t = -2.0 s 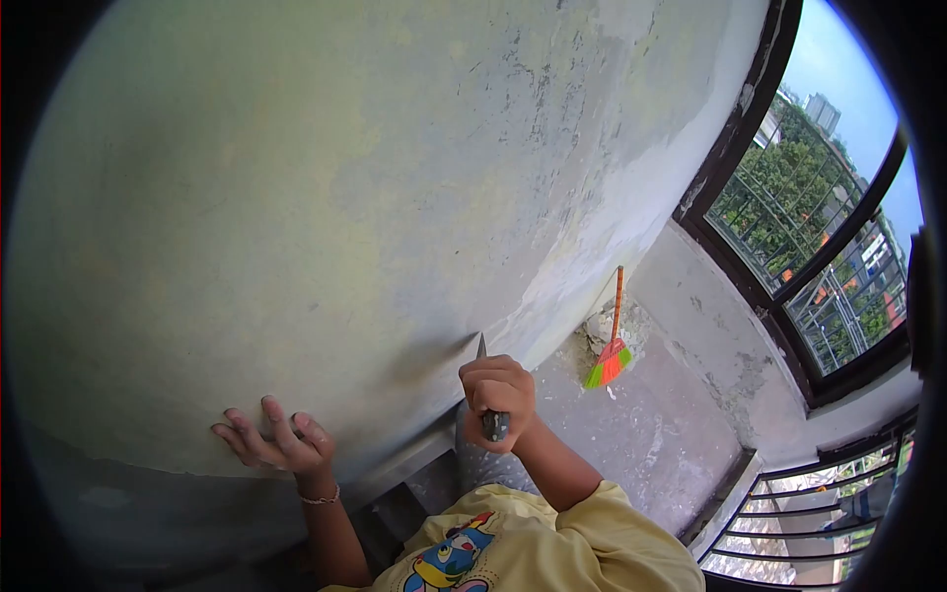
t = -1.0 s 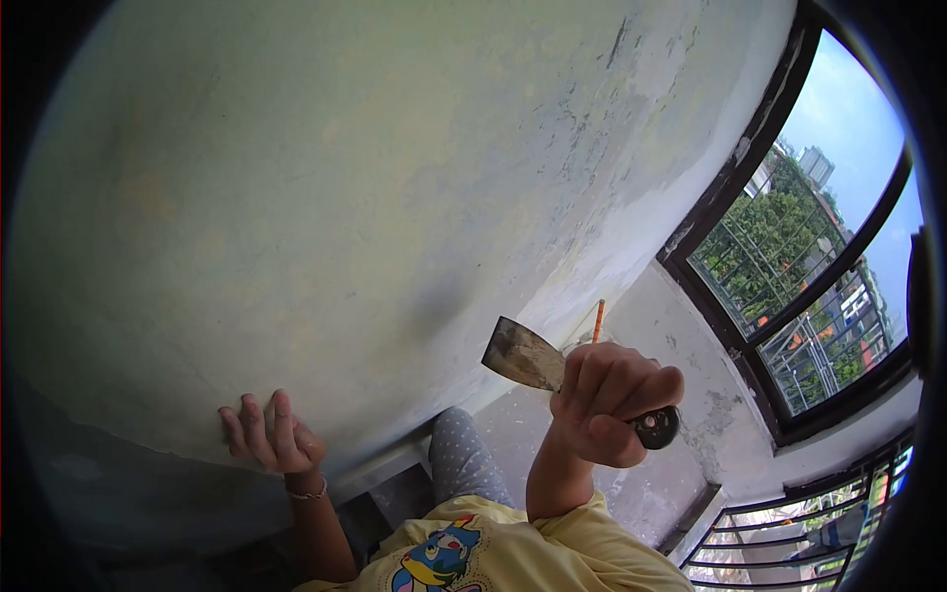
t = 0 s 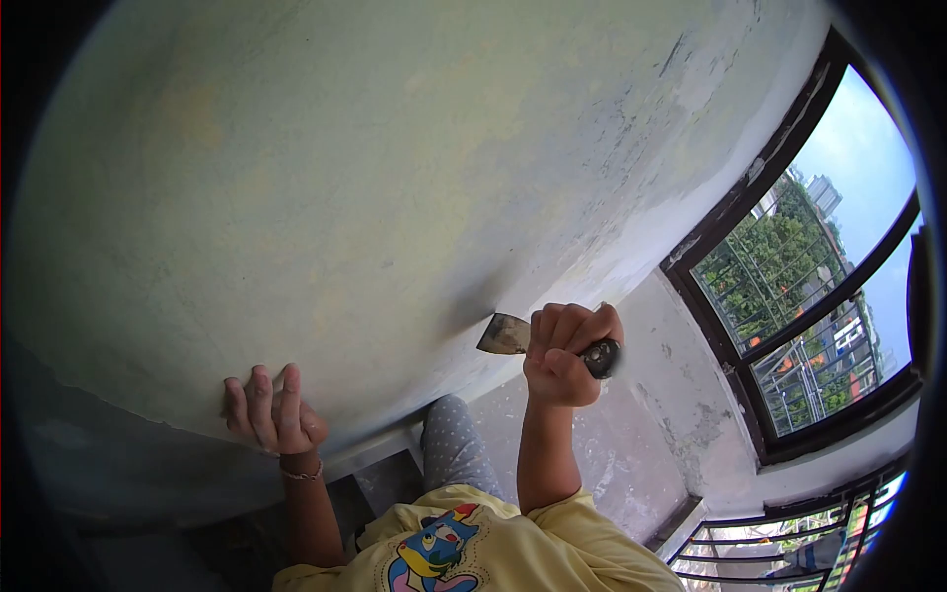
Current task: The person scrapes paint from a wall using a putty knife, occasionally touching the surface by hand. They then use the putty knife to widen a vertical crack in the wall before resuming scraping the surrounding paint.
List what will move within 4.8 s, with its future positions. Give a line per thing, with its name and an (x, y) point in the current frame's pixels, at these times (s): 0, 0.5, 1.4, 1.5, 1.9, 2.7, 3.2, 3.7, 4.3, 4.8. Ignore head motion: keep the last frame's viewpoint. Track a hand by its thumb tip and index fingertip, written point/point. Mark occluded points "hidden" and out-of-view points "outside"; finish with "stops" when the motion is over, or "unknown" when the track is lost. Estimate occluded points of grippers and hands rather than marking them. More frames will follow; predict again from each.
putty knife with dark handle: (539, 342) (559, 350) (549, 333) (557, 341) (564, 357) (569, 349) (541, 362) (521, 347) (536, 373) (503, 353)
right hand: (558, 351)/(584, 349) (585, 359)/(609, 357) (580, 346)/(604, 340) (592, 363)/(617, 356) (588, 376)/(617, 371) (552, 446)/(584, 374) (548, 367)/(566, 396) (519, 354)/(546, 384) (527, 381)/(556, 413) (489, 365)/(508, 394)

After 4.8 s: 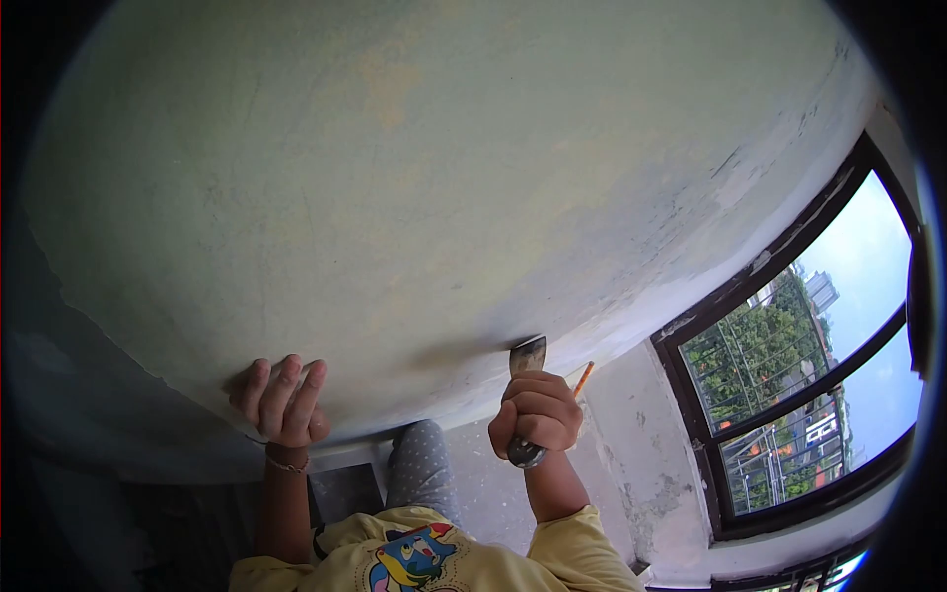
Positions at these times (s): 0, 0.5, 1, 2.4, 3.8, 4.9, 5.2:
putty knife with dark handle: (527, 389) (538, 421) (546, 389) (557, 388) (561, 386) (544, 386) (532, 383)
right hand: (512, 398)/(523, 427) (522, 432)/(542, 461) (555, 404)/(560, 428) (572, 382)/(569, 408) (581, 373)/(580, 399) (555, 371)/(559, 395) (547, 367)/(547, 394)

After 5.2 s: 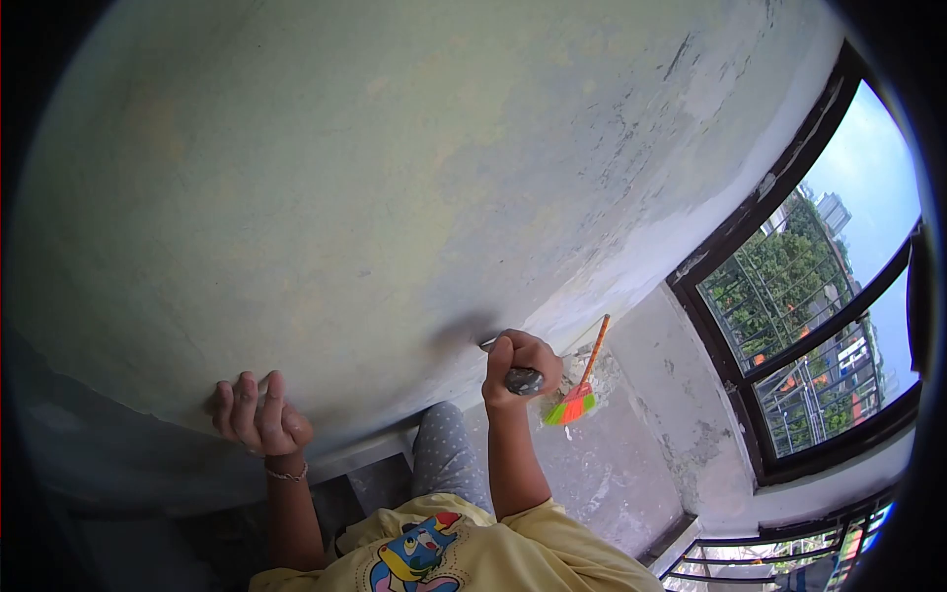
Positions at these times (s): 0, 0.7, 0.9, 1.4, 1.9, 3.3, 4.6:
putty knife with dark handle: (507, 360) (513, 362) (548, 381) (503, 361) (530, 373) (550, 370) (535, 390)
left hand: (274, 408)/(269, 374) (273, 406)/(266, 374) (273, 409)/(268, 375) (273, 407)/(270, 374) (280, 413)/(272, 375) (279, 414)/(244, 398) (278, 414)/(244, 398)
right hand: (522, 339)/(526, 369) (522, 345)/(534, 369) (566, 371)/(572, 397) (512, 337)/(520, 368) (540, 363)/(544, 389) (576, 360)/(578, 389) (546, 388)/(552, 410)

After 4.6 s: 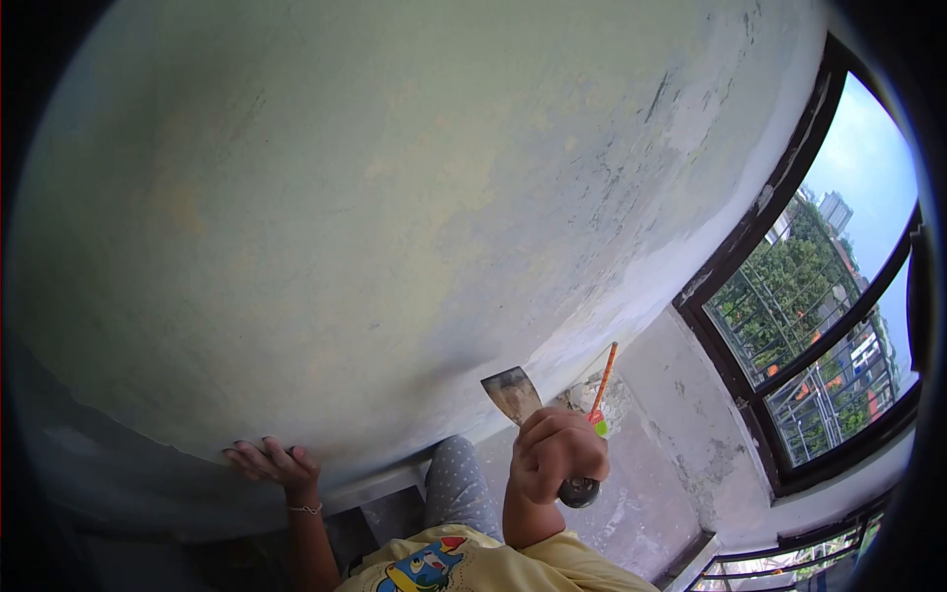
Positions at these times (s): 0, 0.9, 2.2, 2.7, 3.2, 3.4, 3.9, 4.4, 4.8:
putty knife with dark handle: (536, 425) (520, 399) (531, 399) (525, 406) (537, 415) (525, 402) (542, 421) (533, 403) (546, 411)
right hand: (546, 422)/(553, 443) (519, 387)/(527, 410) (542, 384)/(545, 409) (544, 410)/(547, 432) (540, 415)/(549, 437) (533, 399)/(539, 423) (543, 423)/(548, 448) (536, 411)/(546, 435) (561, 410)/(563, 430)

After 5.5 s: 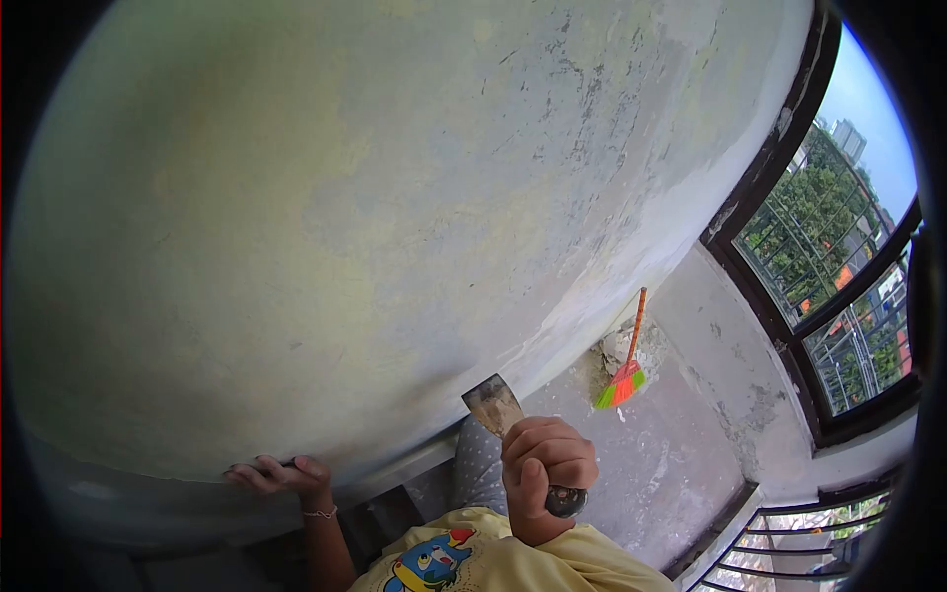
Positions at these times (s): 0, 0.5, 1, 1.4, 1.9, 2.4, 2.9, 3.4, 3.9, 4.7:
putty knife with dark handle: (518, 435) (492, 422) (521, 426) (524, 427) (510, 409) (523, 415) (519, 401) (527, 430) (528, 412) (500, 411)
right hand: (517, 442)/(537, 462) (489, 440)/(515, 458) (540, 440)/(558, 454) (542, 433)/(559, 447) (529, 413)/(547, 431) (549, 426)/(560, 441) (528, 395)/(546, 414) (548, 454)/(561, 467) (564, 443)/(573, 458) (507, 414)/(528, 431)

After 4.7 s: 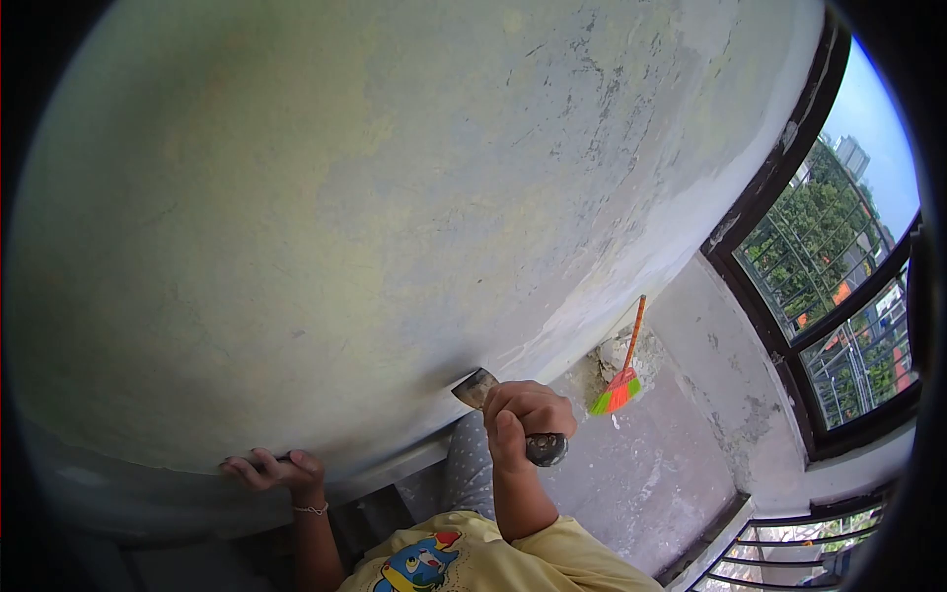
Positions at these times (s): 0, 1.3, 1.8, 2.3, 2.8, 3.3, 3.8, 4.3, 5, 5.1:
putty knife with dark handle: (502, 410) (488, 421) (504, 445) (484, 419) (488, 427) (500, 427) (523, 468) (507, 537) (432, 473) (456, 430)
left hand: (290, 452)/(248, 445) (290, 452)/(249, 445) (289, 451)/(248, 445) (290, 453)/(248, 446) (291, 452)/(251, 447) (289, 448)/(248, 442) (291, 451)/(250, 445) (291, 451)/(257, 434) (330, 446)/(258, 445) (331, 449)/(258, 445)
right hand: (509, 413)/(529, 432) (487, 441)/(507, 459) (499, 446)/(518, 467) (479, 429)/(499, 450) (481, 462)/(507, 482) (491, 420)/(507, 446) (509, 454)/(527, 477) (466, 526)/(504, 539) (389, 506)/(431, 520) (406, 457)/(440, 469)

